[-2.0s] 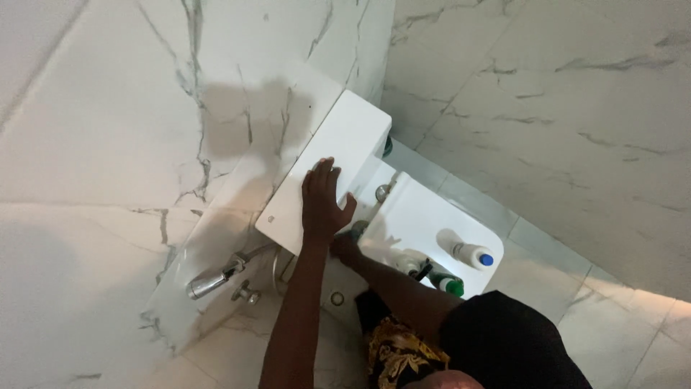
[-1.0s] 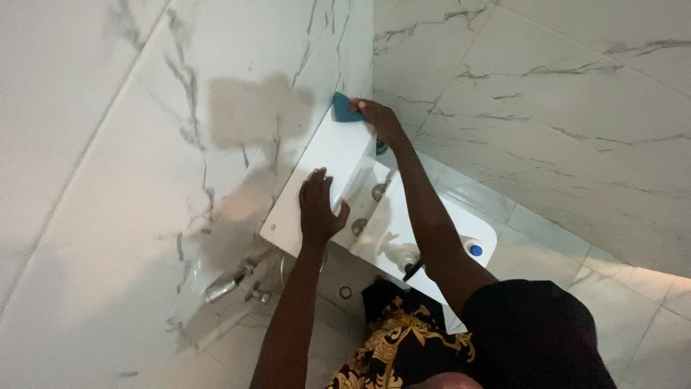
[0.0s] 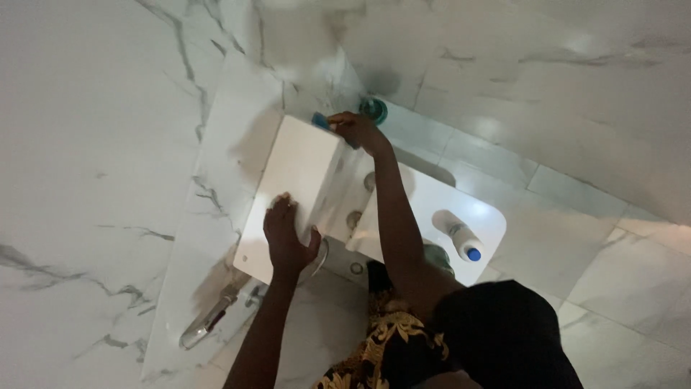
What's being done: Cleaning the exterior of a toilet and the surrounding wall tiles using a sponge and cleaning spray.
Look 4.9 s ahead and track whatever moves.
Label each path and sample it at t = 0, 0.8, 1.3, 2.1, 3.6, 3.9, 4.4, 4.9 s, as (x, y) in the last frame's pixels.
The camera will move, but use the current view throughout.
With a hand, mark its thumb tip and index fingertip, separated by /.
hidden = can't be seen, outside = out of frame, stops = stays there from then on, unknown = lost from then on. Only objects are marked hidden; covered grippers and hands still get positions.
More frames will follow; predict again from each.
blue and green sponge: (322, 121) (339, 127) (318, 113) (312, 180) (602, 347) (607, 354) (609, 372) (615, 381)
green Hypo cleaner bottle: (454, 298) (454, 298) (454, 298) (454, 298) (454, 298) (454, 298) (441, 269) (425, 284)
left hand: (312, 229)/(293, 204) (318, 232)/(298, 208) (316, 242)/(294, 219) (297, 274)/(259, 268) (419, 312)/(402, 296) (457, 287)/(448, 263) (437, 269)/(440, 266) (401, 299)/(400, 290)
right hand: (333, 128)/(330, 122) (344, 132)/(350, 139) (328, 118)/(330, 112) (318, 195)/(312, 184) (633, 376)/(615, 332) (642, 379)/(625, 350) outside/(624, 368) outside/(633, 374)

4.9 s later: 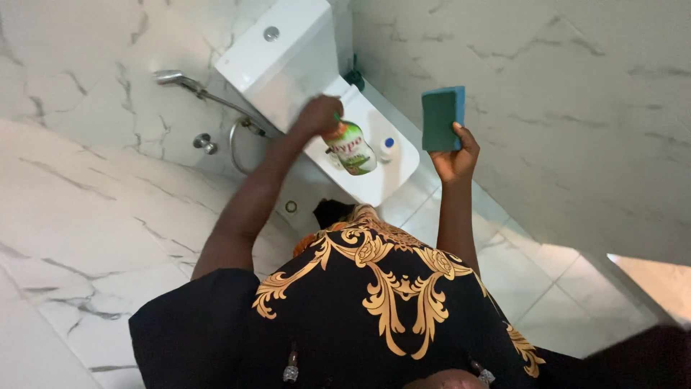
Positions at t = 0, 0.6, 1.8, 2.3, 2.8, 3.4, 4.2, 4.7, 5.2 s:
blue and green sponge: (443, 119) (406, 92) (467, 116) (511, 160) (519, 165) (512, 167) (492, 167) (492, 164) (493, 161)
green Hypo cleaner bottle: (350, 147) (270, 38) (255, 31) stops
clear spray bottle with black trigger: (331, 155) (331, 155) (331, 155) (331, 155) (331, 155) (331, 155) (331, 155) (362, 155) (393, 155)
left hand: (336, 124)/(338, 118) outside (397, 105)/(398, 82) (394, 153)/(393, 126) (384, 143)/(380, 130) (378, 155)/(374, 136) (373, 139)/(368, 127) (368, 146)/(365, 141) (388, 140)/(390, 137)
right hand: (458, 125)/(451, 119) (424, 98)/(418, 94) (483, 127)/(475, 116) (528, 173)/(518, 162) (536, 176)/(525, 166) (528, 176)/(517, 170) (509, 174)/(497, 166) (510, 171)/(496, 162) (511, 168)/(498, 160)

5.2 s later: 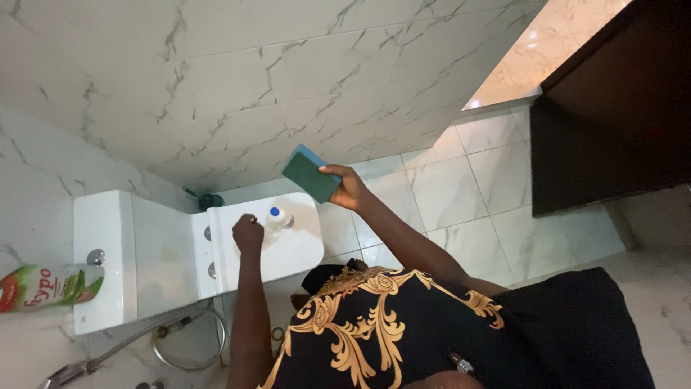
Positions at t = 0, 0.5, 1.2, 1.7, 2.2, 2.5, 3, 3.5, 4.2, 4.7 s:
blue and green sponge: (311, 174) (277, 173) (185, 219) (163, 229) (221, 179) (268, 167) (311, 171) (322, 174) (332, 183) (337, 175)
clear spray bottle with black trigger: (265, 230) (240, 240) (122, 272) (78, 266) (51, 264) (32, 262) stops
white bottle with blue cap: (280, 216) (280, 216) (280, 216) (280, 216) (280, 216) (280, 216) (280, 216) (280, 216) (248, 234) (261, 240)
left hand: (254, 221)/(254, 217) (222, 215)/(220, 211) (96, 216)/(84, 218) (67, 209)/(46, 206) unknown
right hand: (324, 167)/(315, 168) (293, 168)/(282, 168) (196, 209)/(191, 205) (169, 219)/(165, 216) (236, 173)/(230, 170) (285, 163)/(275, 161) (326, 165)/(315, 165) (337, 170)/(328, 171) (346, 178)/(340, 178) (352, 171)/(339, 170)

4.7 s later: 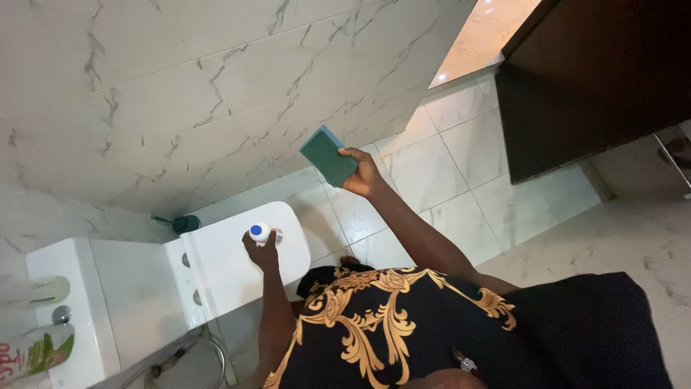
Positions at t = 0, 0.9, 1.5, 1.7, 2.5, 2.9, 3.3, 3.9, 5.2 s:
blue and green sponge: (328, 156) (238, 168) (153, 210) (132, 242) (135, 234) (157, 197) (182, 166) (237, 160) (307, 136)
clear spray bottle with black trigger: (35, 293) (35, 293) (35, 293) (35, 293) (35, 293) (35, 293) (35, 293) (37, 282) (284, 237)
white bottle with blue cap: (263, 234) (196, 241) (109, 319) (97, 349) (84, 345) (95, 338) stops
left hand: (275, 230)/(249, 228) (177, 230)/(154, 221) (99, 313)/(68, 332) (83, 343)/(55, 375) (95, 334)/(51, 375) (137, 255)/(91, 276) (89, 231)/(43, 275) (65, 248)/(30, 271) (234, 234)/(239, 224)
right hand: (342, 149)/(330, 151) (257, 157)/(245, 158) (171, 195)/(158, 206) (143, 224)/(131, 235) (147, 218)/(132, 227) (173, 185)/(160, 188) (200, 156)/(186, 158) (254, 150)/(241, 152) (324, 128)/(309, 134)

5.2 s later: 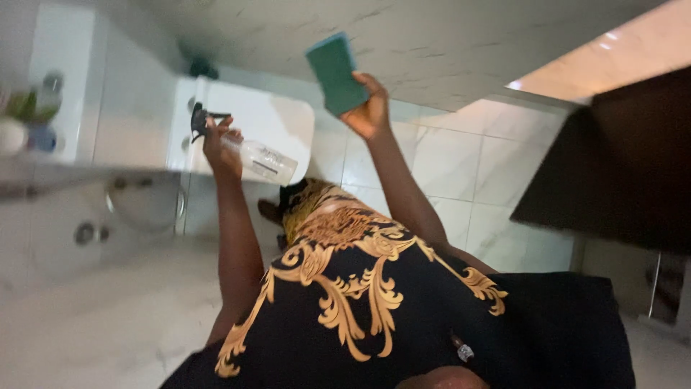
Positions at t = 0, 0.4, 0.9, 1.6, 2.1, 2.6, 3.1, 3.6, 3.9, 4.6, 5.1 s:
blue and green sponge: (337, 73) (298, 81) (278, 76) (282, 81) (284, 75) (295, 75) (296, 72) (298, 70) (298, 70) (286, 72) (286, 73)
clear spray bottle with black trigger: (257, 158) (232, 177) (230, 181) (258, 172) (277, 153) (299, 151) (320, 164) (318, 172) (305, 169) (251, 160) (279, 155)
left hand: (210, 123)/(220, 116) (208, 147)/(212, 141) (219, 144)/(219, 147) (241, 138)/(241, 147) (269, 111)/(269, 119) (289, 113)/(288, 123) (305, 126)/(303, 136) (296, 141)/(298, 148) (282, 147)/(285, 153) (220, 141)/(225, 147) (256, 114)/(260, 123)
right hand: (358, 76)/(340, 72) (315, 79)/(301, 78) (294, 73)/(282, 73) (295, 76)/(287, 77) (300, 72)/(292, 69) (309, 71)/(302, 69) (309, 68)/(302, 67) (311, 67)/(306, 65) (311, 66)/(304, 65) (300, 66)/(292, 66) (301, 70)/(291, 69)

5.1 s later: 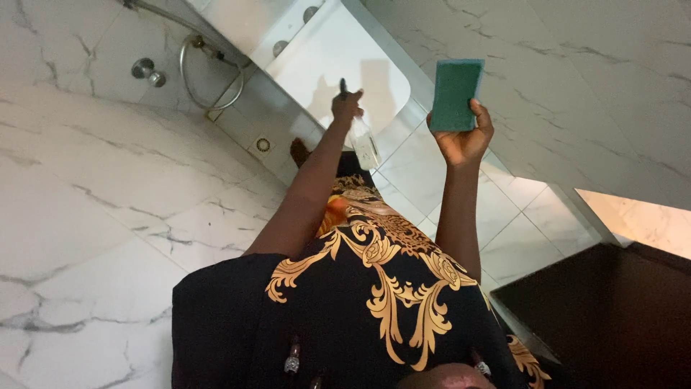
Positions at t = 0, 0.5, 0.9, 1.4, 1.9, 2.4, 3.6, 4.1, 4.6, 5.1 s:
blue and green sponge: (456, 95) (462, 96) (462, 79) (441, 59) (442, 89) (437, 94) (352, 91) (314, 76) (312, 30) (300, 61)
clear spray bottle with black trigger: (363, 140) (370, 165) (342, 103) outside outside outside stops
left hand: (362, 90)/(357, 98) (399, 121)/(387, 128) (363, 66)/(353, 56) outside outside outside (279, 50)/(279, 40) (239, 3)/(238, 2) (244, 18)/(241, 13) (246, 20)/(244, 17)
right hand: (474, 104)/(460, 94) (480, 108)/(469, 95) (480, 93)/(466, 77) (464, 71)/(450, 55) (459, 101)/(449, 85) (455, 105)/(444, 92) (370, 83)/(357, 83) (324, 68)/(321, 69) (312, 36)/(315, 33) (295, 69)/(297, 64)

